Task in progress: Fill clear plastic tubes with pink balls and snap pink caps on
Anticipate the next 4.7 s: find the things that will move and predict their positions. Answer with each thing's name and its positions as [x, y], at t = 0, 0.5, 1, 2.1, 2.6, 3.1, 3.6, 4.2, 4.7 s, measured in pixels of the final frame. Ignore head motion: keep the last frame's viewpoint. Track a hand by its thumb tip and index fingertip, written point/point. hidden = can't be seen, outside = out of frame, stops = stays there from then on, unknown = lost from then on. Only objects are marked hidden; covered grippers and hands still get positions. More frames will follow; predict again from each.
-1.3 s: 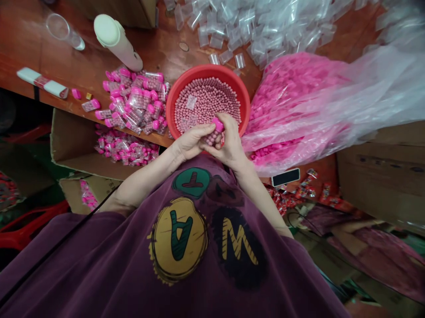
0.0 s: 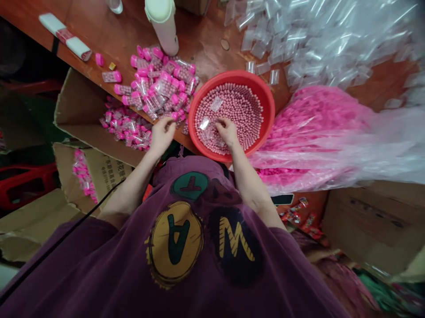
clear tube of pink balls: [205, 124] [206, 122] [208, 120] [224, 127] [223, 130] [224, 135] [239, 146] [252, 156] [250, 151]
right hand: [213, 123]/[213, 118] [217, 130]/[223, 122] [232, 122]/[232, 121] [229, 130]/[226, 129] [239, 139]/[237, 135] [247, 170]/[245, 170] unknown

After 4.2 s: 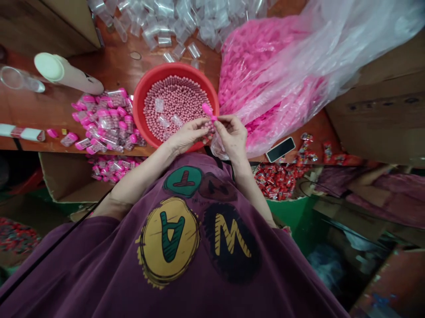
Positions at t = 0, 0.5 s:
right hand: [216, 120]/[215, 117] [208, 121]/[206, 120]

